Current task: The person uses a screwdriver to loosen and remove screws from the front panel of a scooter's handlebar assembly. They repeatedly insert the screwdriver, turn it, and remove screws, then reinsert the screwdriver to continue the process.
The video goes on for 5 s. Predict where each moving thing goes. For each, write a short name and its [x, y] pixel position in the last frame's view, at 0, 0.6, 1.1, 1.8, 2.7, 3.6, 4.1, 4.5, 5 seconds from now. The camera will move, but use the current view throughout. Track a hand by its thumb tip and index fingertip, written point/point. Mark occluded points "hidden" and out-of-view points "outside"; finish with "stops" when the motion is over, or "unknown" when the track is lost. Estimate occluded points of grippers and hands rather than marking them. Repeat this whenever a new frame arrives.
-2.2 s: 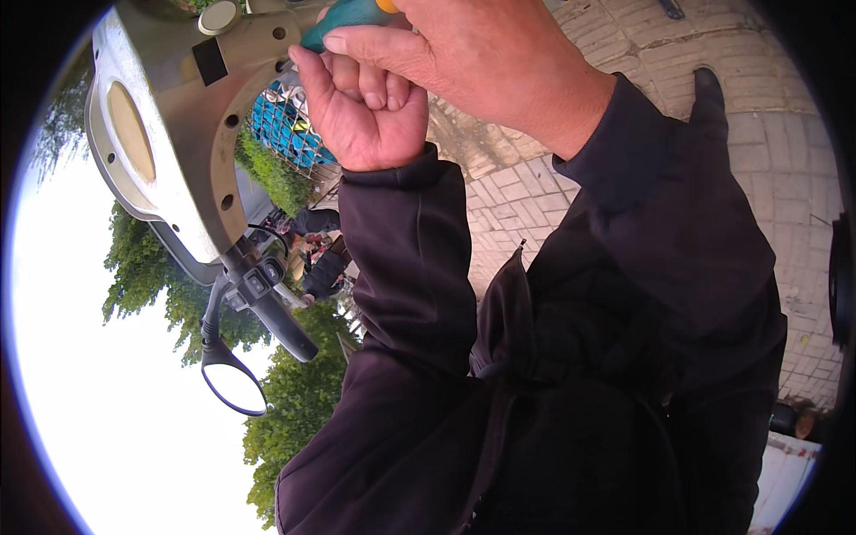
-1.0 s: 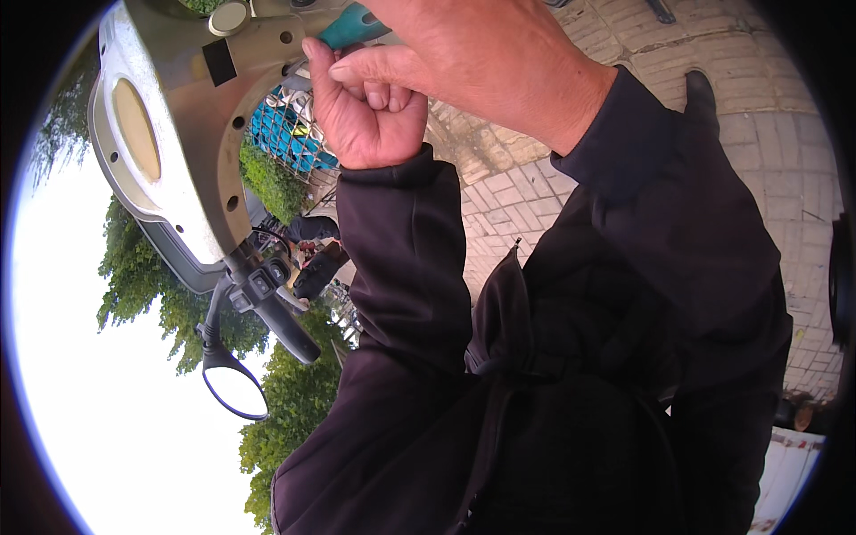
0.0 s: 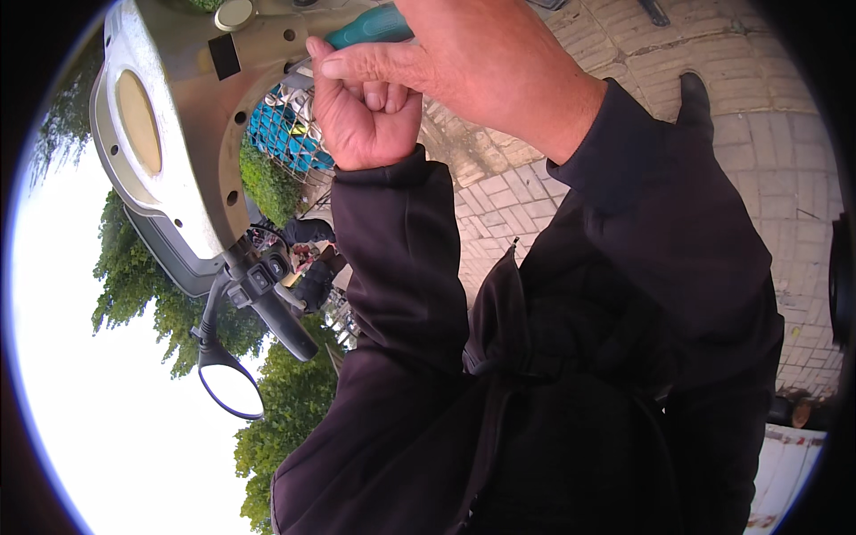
teal-handled screwdriver: [356, 33] [357, 38] [375, 34] [400, 30] [368, 50] [361, 64] [355, 73] [370, 69] [369, 43]
left hand: [298, 47]/[336, 86] [309, 38]/[344, 69] [301, 44]/[336, 54] [344, 35]/[385, 45] [314, 54]/[360, 43] [321, 58]/[362, 41] [319, 69]/[363, 49] [307, 72]/[359, 44] [309, 50]/[359, 45]
right hand: [370, 24]/[408, 11] [360, 26]/[406, 29] [350, 29]/[372, 6] [428, 37]/[424, 7] [383, 47]/[392, 28] [386, 72]/[403, 50] [392, 97]/[403, 84] [399, 69]/[418, 66] [389, 37]/[406, 20]

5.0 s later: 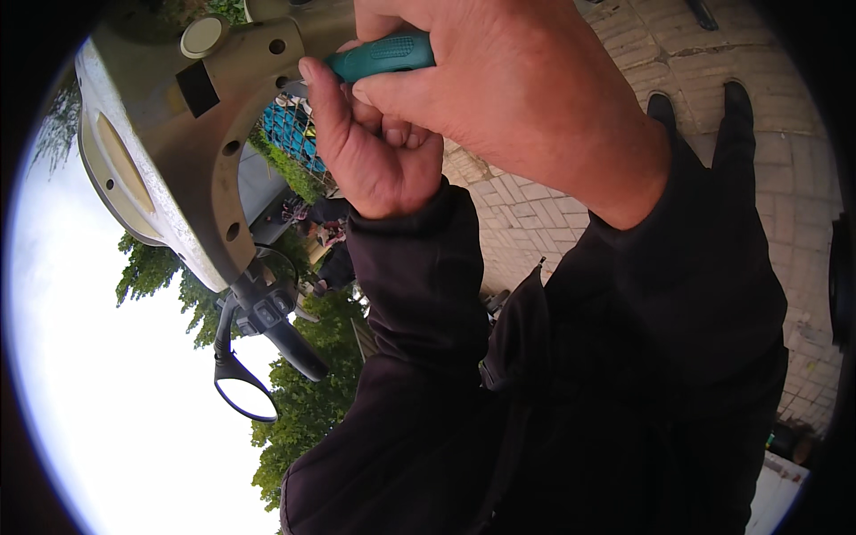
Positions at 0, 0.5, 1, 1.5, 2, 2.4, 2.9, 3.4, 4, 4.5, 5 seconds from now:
teal-handled screwdriver: [364, 60] [361, 82] [400, 108] [382, 98] [356, 96] [303, 78] [337, 63] [342, 48] [348, 61] [327, 81] [352, 64]
left hand: [299, 66]/[357, 57] [303, 89]/[361, 59] [328, 107]/[385, 84] [308, 104]/[363, 74] [293, 111]/[348, 75] [290, 106]/[336, 86] [279, 87]/[338, 91] [273, 88]/[321, 23] [284, 80]/[345, 80] [274, 91]/[336, 80] [285, 75]/[344, 85]
right hand: [381, 60]/[402, 35] [396, 98]/[408, 72] [433, 142]/[438, 89] [408, 124]/[413, 78] [384, 125]/[380, 93] [380, 115]/[369, 80] [383, 106]/[373, 74] [385, 108]/[382, 78] [390, 114]/[400, 85] [380, 111]/[395, 84] [346, 87]/[368, 62]

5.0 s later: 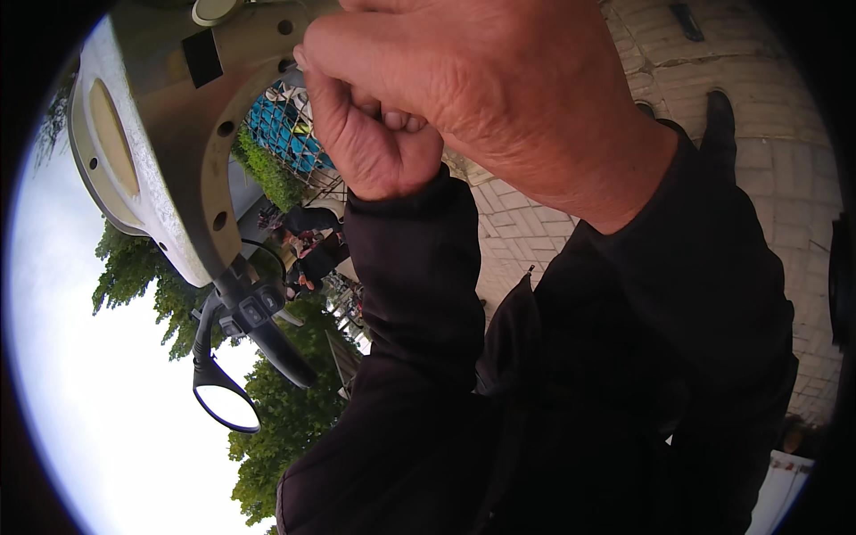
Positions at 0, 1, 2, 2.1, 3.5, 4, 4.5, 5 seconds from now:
teal-handled screwdriver: [368, 44] [408, 27] [443, 24] [444, 28] [425, 4] [435, 2] stops
left hand: [291, 55]/[352, 69] [385, 12]/[428, 18] outside/[415, 5] outside/[416, 9] outside [349, 2]/outside [363, 2]/[393, 2] outside
right hand: [371, 58]/[401, 33] [426, 25]/[473, 45] [421, 35]/[458, 15] [424, 43]/[457, 16] outside/[439, 20] outside/[465, 26] outside/[465, 15] [410, 1]/[452, 4]

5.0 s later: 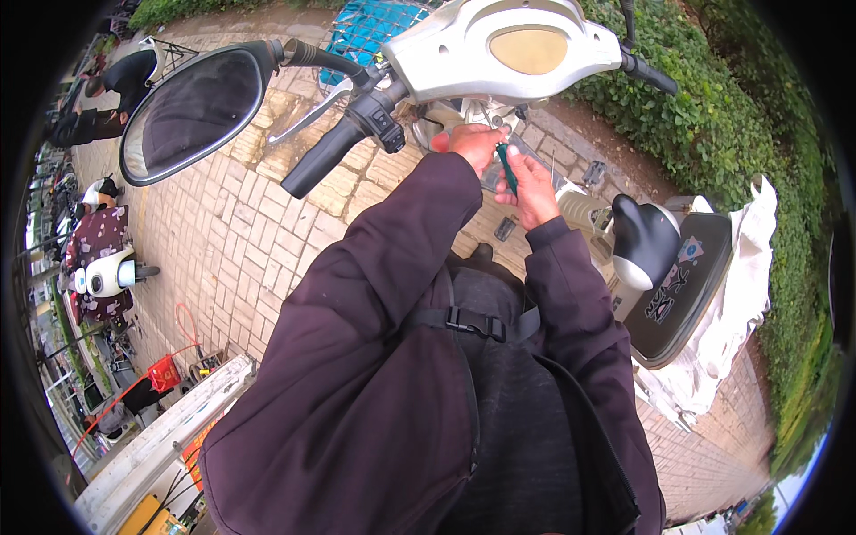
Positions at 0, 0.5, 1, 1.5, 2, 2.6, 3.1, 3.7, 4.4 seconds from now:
teal-handled screwdriver: [503, 156] [504, 152] [503, 154] [508, 153] [504, 149] [502, 151] [510, 176] [503, 219] [526, 173]
left hand: [505, 129]/[505, 140] [504, 124]/[502, 133] [507, 133]/[502, 139] [501, 124]/[507, 135] [500, 119]/[503, 133] [495, 122]/[501, 135] [492, 133]/[497, 145] [487, 161]/[488, 175] [501, 131]/[504, 151]
right hand: [508, 154]/[505, 165] [510, 156]/[506, 169] [514, 163]/[510, 171] [508, 167]/[504, 172] [502, 161]/[513, 145] [500, 162]/[512, 152] [513, 184]/[512, 179] [507, 236]/[504, 227] [529, 189]/[528, 176]

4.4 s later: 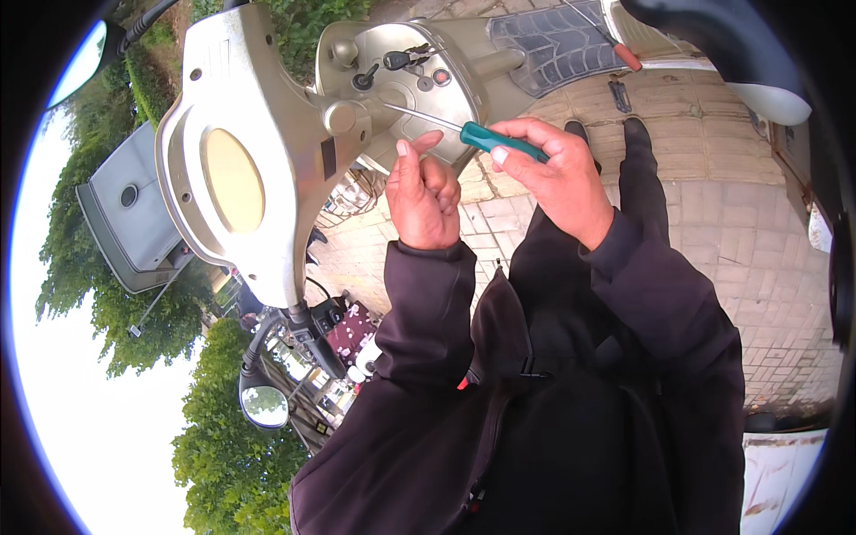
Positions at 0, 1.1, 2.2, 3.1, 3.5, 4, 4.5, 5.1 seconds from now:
teal-handled screwdriver: [479, 136] [408, 140] [402, 143] [415, 143] [393, 134] hidden hidden [378, 132]
left hand: [399, 145]/[437, 141] [373, 134]/[404, 132] [363, 136]/[396, 138] [373, 140]/[406, 135] [358, 138]/[390, 130] [352, 127]/[386, 120] [355, 126]/[389, 127] [347, 126]/[387, 128]
right hand: [499, 152]/[490, 129] [433, 149]/[422, 116] [435, 164]/[422, 120] [443, 156]/[434, 127] [416, 146]/[422, 135] [385, 145]/[415, 146] [413, 144]/[424, 146] [410, 155]/[404, 123]

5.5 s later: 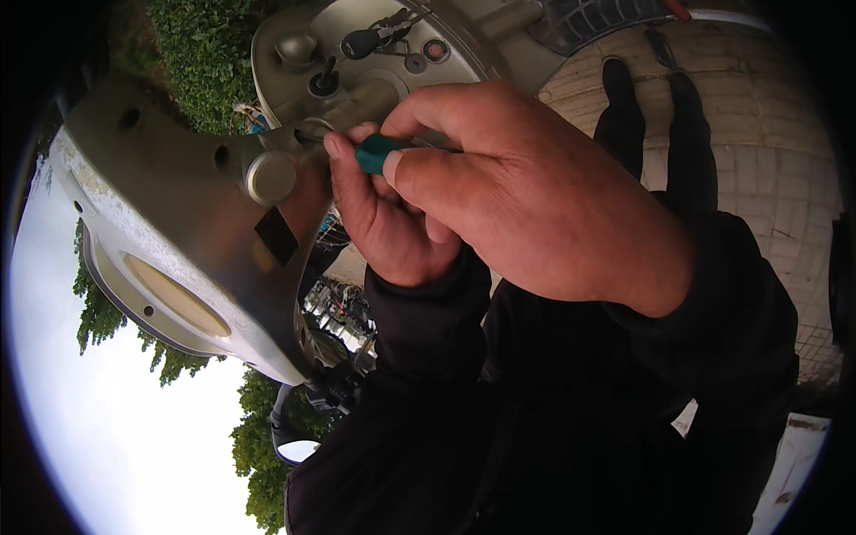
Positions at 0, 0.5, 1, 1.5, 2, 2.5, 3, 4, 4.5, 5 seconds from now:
teal-handled screwdriver: [374, 154] [366, 162] [372, 158] [400, 152] [412, 146] [435, 121] [438, 106] [505, 54] [497, 64] [507, 48]
left hand: [323, 145]/[373, 138] [327, 146]/[368, 131] [327, 148]/[369, 127] [334, 137]/[380, 113] [346, 119]/[397, 113] [372, 93]/[415, 87] [372, 80]/[414, 85] [435, 31]/[470, 30] [416, 41]/[438, 35] [421, 26]/[450, 20]
right hand: [417, 176]/[404, 169] [390, 193]/[424, 191] [385, 196]/[395, 157] [383, 167]/[423, 163] [415, 127]/[450, 197] [452, 123]/[490, 138] [458, 75]/[475, 149] [493, 37]/[510, 69] [491, 12]/[512, 77] [525, 14]/[536, 91]

